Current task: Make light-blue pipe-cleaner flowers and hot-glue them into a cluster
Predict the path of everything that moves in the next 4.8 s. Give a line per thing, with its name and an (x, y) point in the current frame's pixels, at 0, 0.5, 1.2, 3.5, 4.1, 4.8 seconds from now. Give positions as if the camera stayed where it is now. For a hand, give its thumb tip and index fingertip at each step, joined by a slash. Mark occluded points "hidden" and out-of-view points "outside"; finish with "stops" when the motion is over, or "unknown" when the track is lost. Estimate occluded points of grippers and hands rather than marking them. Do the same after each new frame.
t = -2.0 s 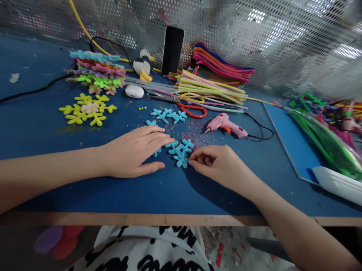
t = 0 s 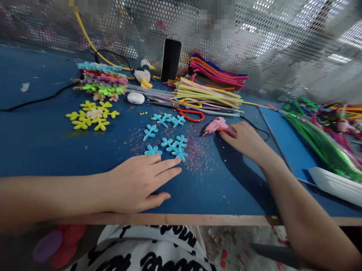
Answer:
pink hot glue gun: (214, 129) (212, 129) (207, 133) (225, 125) stops
light-blue pipe-cleaner sprig: (150, 132) (150, 132) (150, 132) (150, 131) (191, 164) (195, 150)
left hand: (167, 190)/(179, 170) (166, 194)/(180, 174) (166, 193)/(180, 174) (141, 134)/(134, 137) (172, 165)/(167, 162) (167, 164)/(171, 157)

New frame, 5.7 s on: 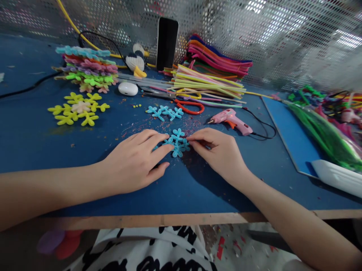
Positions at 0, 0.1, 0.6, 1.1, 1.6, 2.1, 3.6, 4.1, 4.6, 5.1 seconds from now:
light-blue pipe-cleaner flower cluster: (178, 145) (178, 145) (177, 144) (177, 144) (177, 144) (177, 144) (177, 145) (177, 143) (176, 142) (186, 133)
light-blue pipe-cleaner sprig: (187, 144) (187, 144) (191, 140) (191, 144) (189, 144) (189, 144) (188, 142) (189, 139) (190, 138) (197, 122)
left hand: (166, 162)/(172, 149) (166, 161)/(172, 149) (165, 160)/(169, 144) (165, 159)/(168, 142) (164, 156)/(164, 137) (163, 158)/(166, 139) (164, 163)/(164, 160) (166, 166)/(172, 154) (166, 166)/(171, 158) (152, 147)/(155, 136)
right hand: (193, 141)/(186, 141) (193, 141)/(185, 142) (194, 144)/(184, 147) (199, 141)/(185, 141) (197, 141)/(185, 141) (197, 140)/(184, 139) (194, 150)/(188, 150) (188, 150)/(184, 152) (185, 151)/(183, 154) (199, 137)/(198, 143)

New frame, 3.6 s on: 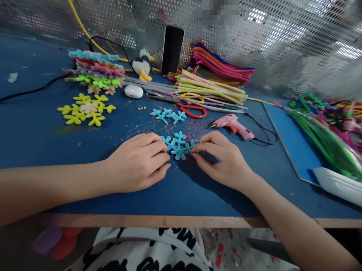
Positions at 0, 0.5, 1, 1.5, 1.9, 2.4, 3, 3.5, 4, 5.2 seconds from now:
pink hot glue gun: (231, 123) (231, 123) (231, 123) (231, 123) (231, 123) (231, 123) (229, 118) (208, 126) (205, 127) (208, 128)
light-blue pipe-cleaner flower cluster: (180, 148) (180, 145) (180, 144) (189, 136) (184, 147) (172, 154) stops
light-blue pipe-cleaner sprig: (191, 145) (193, 142) (193, 141) (200, 125) (189, 133) (174, 138) stops
small light-blue pipe-cleaner flower: hidden hidden hidden (153, 149) (146, 135) (147, 134) hidden hidden hidden hidden
left hand: (167, 165)/(167, 161) (169, 167)/(175, 156) (169, 167)/(174, 160) (156, 149)/(159, 138) (145, 135)/(147, 134) (144, 132)/(149, 130) (162, 149)/(168, 144) (163, 156)/(167, 146) (158, 148)/(165, 139) (155, 149)/(164, 140)
right hand: (197, 153)/(191, 153) (191, 153)/(187, 154) (188, 154)/(186, 157) (201, 141)/(201, 146) (197, 143)/(200, 152) (196, 140)/(193, 143) (226, 125)/(232, 124) (207, 136)/(216, 136) (207, 137)/(215, 138) (216, 135)/(214, 135)

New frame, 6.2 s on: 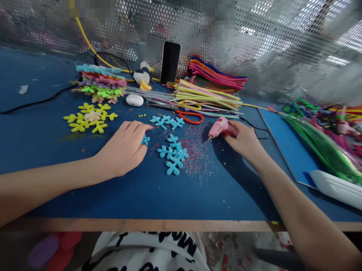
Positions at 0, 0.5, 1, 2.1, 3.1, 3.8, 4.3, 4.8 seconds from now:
light-blue pipe-cleaner sprig: (167, 120) (167, 120) (167, 120) (191, 120) (188, 144) stops
left hand: (143, 142)/(152, 131) (146, 140)/(153, 133) (151, 143)/(159, 138) (161, 164)/(171, 157) (161, 165)/(173, 162) (162, 170)/(176, 165) stops
right hand: (224, 135)/(225, 123) (198, 152)/(186, 146) (195, 133)/(188, 135) (195, 120)/(192, 122) (187, 143)/(181, 138) (184, 147)/(180, 138) stops

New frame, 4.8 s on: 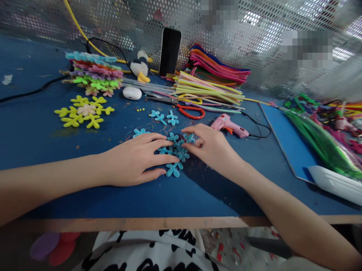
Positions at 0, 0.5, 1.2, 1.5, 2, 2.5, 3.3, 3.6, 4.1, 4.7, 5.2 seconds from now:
pink hot glue gun: (227, 124) (227, 124) (227, 124) (227, 124) (227, 124) (227, 124) (227, 124) (222, 123) (214, 122) (202, 129) (201, 130)
light-blue pipe-cleaner flower cluster: (176, 154) (176, 154) (176, 153) (175, 153) (177, 150) (181, 144) (174, 158) stops
light-blue pipe-cleaner sprig: (173, 139) (172, 139) (172, 139) (172, 139) (173, 136) (171, 132) (163, 148) stops
light-blue pipe-cleaner sprig: (189, 139) (186, 140) (188, 141) (187, 141) (189, 135) (187, 125) (174, 140) stops
left hand: (162, 169)/(178, 162) (163, 169)/(177, 162) (162, 157)/(166, 146) (160, 153)/(165, 143) (158, 145)/(163, 140) (153, 130)/(157, 129) (155, 135)/(159, 135) (157, 141)/(161, 145) (159, 160)/(170, 158) (162, 155)/(165, 144) (162, 155)/(165, 144)
right hand: (185, 143)/(181, 133) (202, 143)/(185, 147) (191, 158)/(188, 159) (189, 157)/(188, 157) (192, 153)/(188, 154) (196, 143)/(192, 144) (222, 126)/(220, 128) unknown

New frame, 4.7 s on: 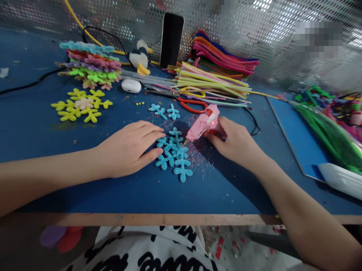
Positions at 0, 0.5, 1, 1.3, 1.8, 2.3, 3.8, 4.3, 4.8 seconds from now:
pink hot glue gun: (204, 123) (204, 124) (205, 123) (207, 123) (212, 120) hidden hidden (230, 118) (230, 118)
light-blue pipe-cleaner sprig: (157, 110) (157, 110) (157, 110) (157, 110) (157, 110) (157, 110) (199, 123) (194, 135) (193, 136)
left hand: (161, 151)/(166, 138) (161, 150)/(165, 139) (161, 150)/(165, 139) (161, 151)/(165, 139) (162, 151)/(166, 139) (161, 148)/(165, 139) (162, 157)/(172, 148) (162, 165)/(175, 158) (162, 164)/(175, 157)
right hand: (206, 134)/(213, 133) (209, 132)/(214, 134) (213, 131)/(211, 131) (213, 130)/(213, 125) (213, 129)/(218, 120) unknown

